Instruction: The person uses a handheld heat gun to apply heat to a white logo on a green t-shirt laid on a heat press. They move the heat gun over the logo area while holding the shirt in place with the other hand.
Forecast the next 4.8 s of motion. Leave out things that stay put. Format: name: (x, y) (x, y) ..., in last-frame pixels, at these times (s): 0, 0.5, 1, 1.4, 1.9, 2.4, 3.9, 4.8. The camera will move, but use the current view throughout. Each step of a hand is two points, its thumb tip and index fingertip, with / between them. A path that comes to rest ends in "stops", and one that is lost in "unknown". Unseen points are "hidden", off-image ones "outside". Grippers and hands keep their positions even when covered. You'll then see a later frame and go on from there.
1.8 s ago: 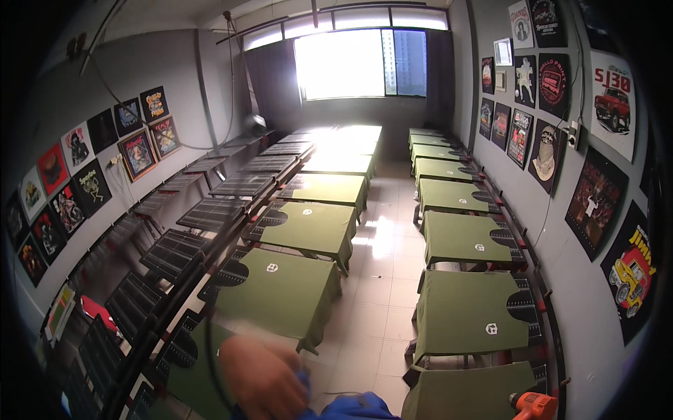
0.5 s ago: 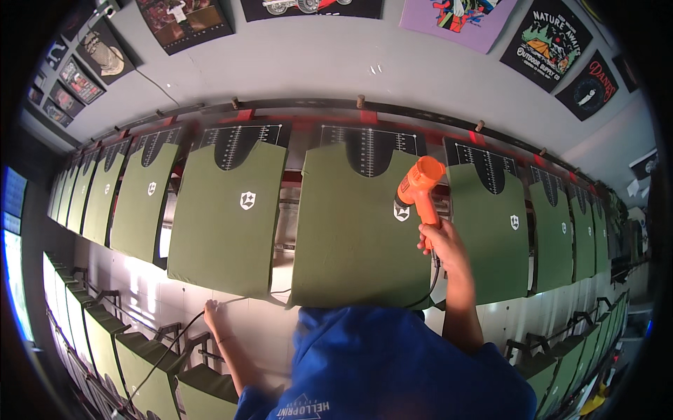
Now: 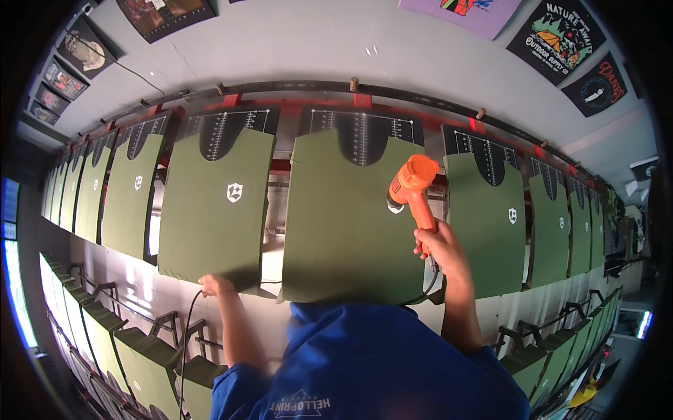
orange heat gun: (413, 186) (414, 191) (419, 195) (426, 196) (428, 189) (420, 179) (427, 196) (451, 216)
black power cord: (188, 320) (175, 312) (182, 321) (177, 318) (184, 319) (177, 316) (185, 314) (216, 325)
left hand: (208, 279)/(207, 283) (199, 279)/(206, 290) (197, 279)/(205, 290) (197, 278)/(205, 290) (199, 279)/(205, 291) (197, 279)/(206, 290) (199, 274)/(205, 289) (221, 302)/(230, 297)
right hand: (417, 231)/(417, 231) (420, 238)/(420, 236) (425, 242)/(425, 241) (430, 243)/(430, 244) (429, 236)/(429, 236) (423, 225)/(422, 225) (430, 243)/(430, 242) (452, 267)/(450, 256)

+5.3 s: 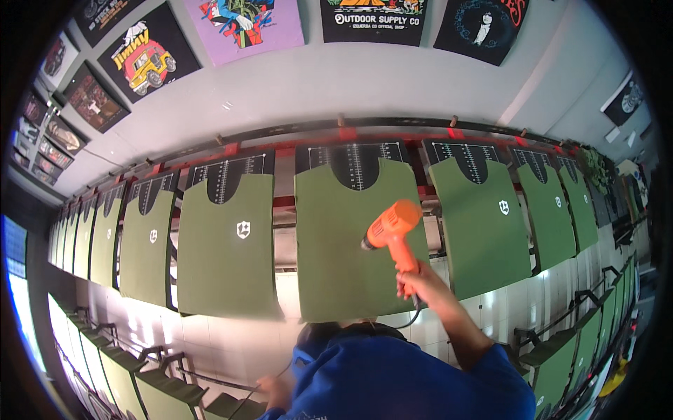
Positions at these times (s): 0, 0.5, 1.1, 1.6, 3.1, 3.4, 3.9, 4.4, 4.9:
orange heat gun: (394, 230) (415, 187) (413, 190) (409, 192) (420, 205) (422, 203) (417, 196) (413, 191) (421, 191)
black power cord: (244, 400) (225, 379) (210, 350) stops
left hand: (252, 379)/(262, 376) (241, 353)/(253, 349) (225, 312)/(234, 310) stops
right hand: (399, 274)/(398, 271) (419, 223)/(418, 225) (417, 231)/(418, 232) (414, 232)/(416, 233) (427, 246)/(428, 246) (428, 243)/(428, 242) (424, 237)/(425, 236) (420, 230)/(422, 230) (424, 230)/(425, 230)

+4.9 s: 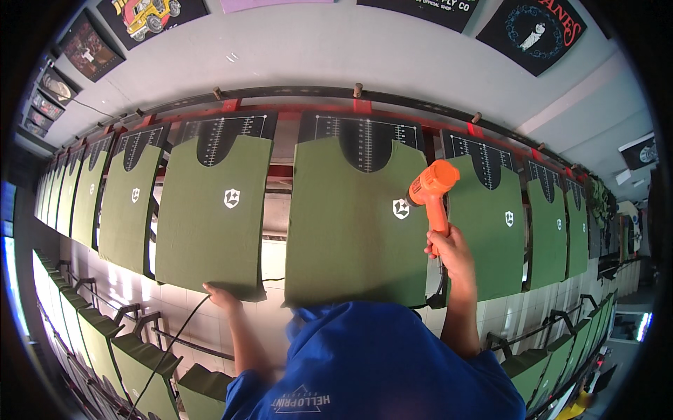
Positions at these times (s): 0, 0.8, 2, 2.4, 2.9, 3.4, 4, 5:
orange heat gun: (434, 189) (436, 196) (420, 195) (425, 188) (475, 228) (539, 218) (536, 206) (533, 210)
black power cord: (186, 320) (187, 320) (187, 321) (184, 320) (203, 339) (290, 361) (321, 349) (332, 348)
left hand: (203, 283)/(215, 280) (203, 283)/(215, 281) (203, 283)/(217, 279) (201, 283)/(214, 280) (224, 308)/(230, 304) (307, 323)/(320, 321) (341, 304)/(334, 300) (352, 306)/(348, 297)
right hand: (430, 232)/(431, 231) (433, 242)/(433, 242) (424, 242)/(424, 240) (426, 233)/(426, 231) (479, 274)/(474, 264) (542, 248)/(537, 247) (537, 237)/(533, 237) (536, 242)/(532, 239)

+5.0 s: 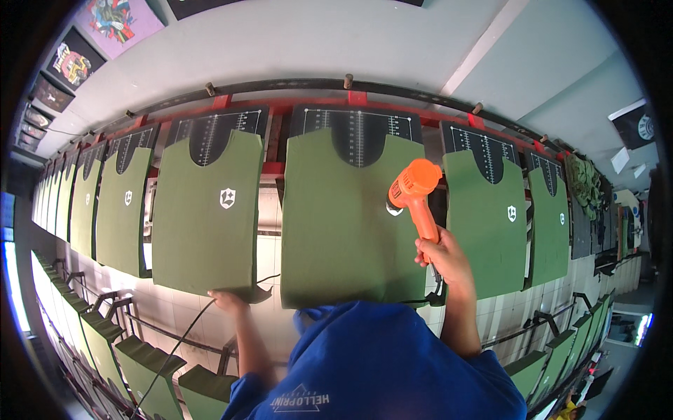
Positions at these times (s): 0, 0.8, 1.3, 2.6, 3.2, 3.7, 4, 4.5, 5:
orange heat gun: (415, 190) (419, 197) (427, 202) (422, 181) (427, 185) (431, 193) (429, 196) (417, 200) (449, 218)
black power cord: (190, 325) (192, 325) (193, 325) (193, 324) (193, 325) (192, 325) (192, 325) (191, 322) (195, 312)
right hand: (419, 240)/(417, 235) (425, 250)/(424, 242) (431, 253)/(429, 248) (425, 230)/(423, 225) (428, 234)/(428, 232) (433, 243)/(432, 240) (433, 246)/(433, 244) (421, 253)/(420, 245) (444, 270)/(442, 257)

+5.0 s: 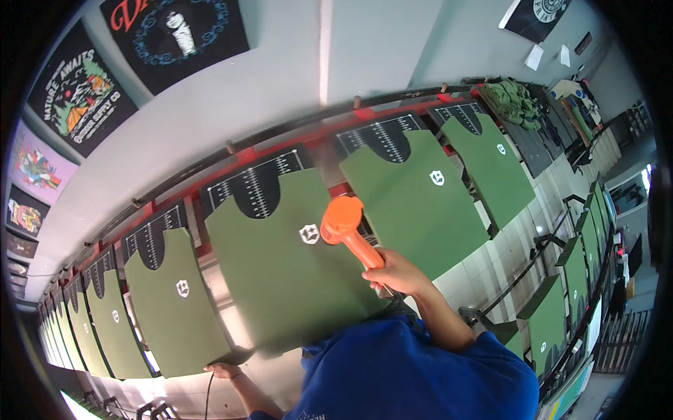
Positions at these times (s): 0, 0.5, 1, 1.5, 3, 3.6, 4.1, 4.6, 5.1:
orange heat gun: (346, 227) (467, 203) (455, 152) (448, 151) (454, 160) (458, 162) (457, 157) (453, 154) (450, 150)
black power cord: (208, 392) (286, 418) (368, 371) (296, 387) stops
left hand: (202, 368)/(212, 362) (289, 391)/(296, 381) (342, 395)/(349, 386) (298, 354)/(300, 344) (292, 343)/(292, 339) stops
right hand: (364, 275)/(360, 263) (484, 238)/(477, 232) (470, 181)/(465, 181) (465, 182)/(460, 182) (474, 191)/(468, 188) (478, 192)/(472, 189) (476, 188)/(471, 187) (470, 183)/(467, 182) (467, 180)/(464, 180)

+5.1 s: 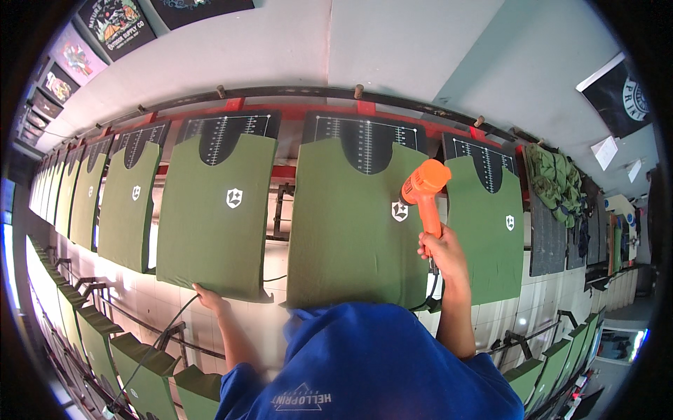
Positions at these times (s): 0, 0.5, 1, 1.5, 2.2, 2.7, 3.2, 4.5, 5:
orange heat gun: (425, 188) (433, 195) (433, 193) (434, 200) (433, 206) (428, 209) (419, 194) (539, 213) (534, 211)
black power cord: (175, 317) (176, 316) (175, 316) (176, 316) (175, 316) (175, 316) (170, 311) (284, 356) (301, 347)
left hand: (193, 284)/(199, 281) (193, 283)/(201, 281) (193, 283)/(201, 281) (193, 283)/(200, 280) (193, 284)/(199, 281) (193, 283)/(200, 282) (189, 279)/(198, 280) (297, 335)/(310, 331) (323, 307)/(323, 303)
right hand: (424, 234)/(423, 232) (430, 241)/(429, 241) (430, 238)/(429, 236) (432, 246)/(432, 246) (433, 253)/(432, 252) (430, 257)/(429, 254) (420, 243)/(419, 238) (537, 245)/(532, 240) (533, 245)/(529, 241)

